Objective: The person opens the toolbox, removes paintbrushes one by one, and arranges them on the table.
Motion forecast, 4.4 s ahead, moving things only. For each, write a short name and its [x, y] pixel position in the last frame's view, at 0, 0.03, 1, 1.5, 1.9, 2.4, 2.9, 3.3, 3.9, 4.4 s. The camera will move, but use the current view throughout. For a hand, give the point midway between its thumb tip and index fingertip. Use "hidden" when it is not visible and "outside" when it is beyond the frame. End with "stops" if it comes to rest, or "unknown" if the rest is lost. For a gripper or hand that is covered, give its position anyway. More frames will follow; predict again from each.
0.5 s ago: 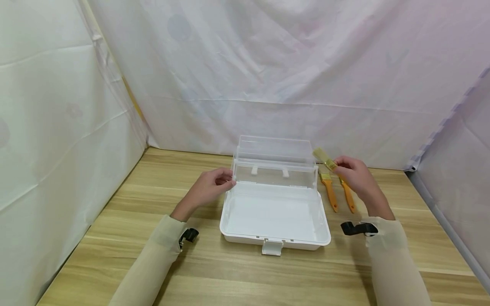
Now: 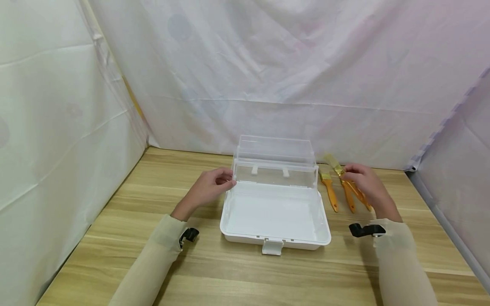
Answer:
orange-handled paintbrush: [346, 178] [348, 179] [371, 186] [379, 189] stops
right hand: [344, 173] [345, 173] [373, 180] [382, 185] [384, 186] [385, 188] [386, 191] [387, 183] [358, 168] [332, 172]

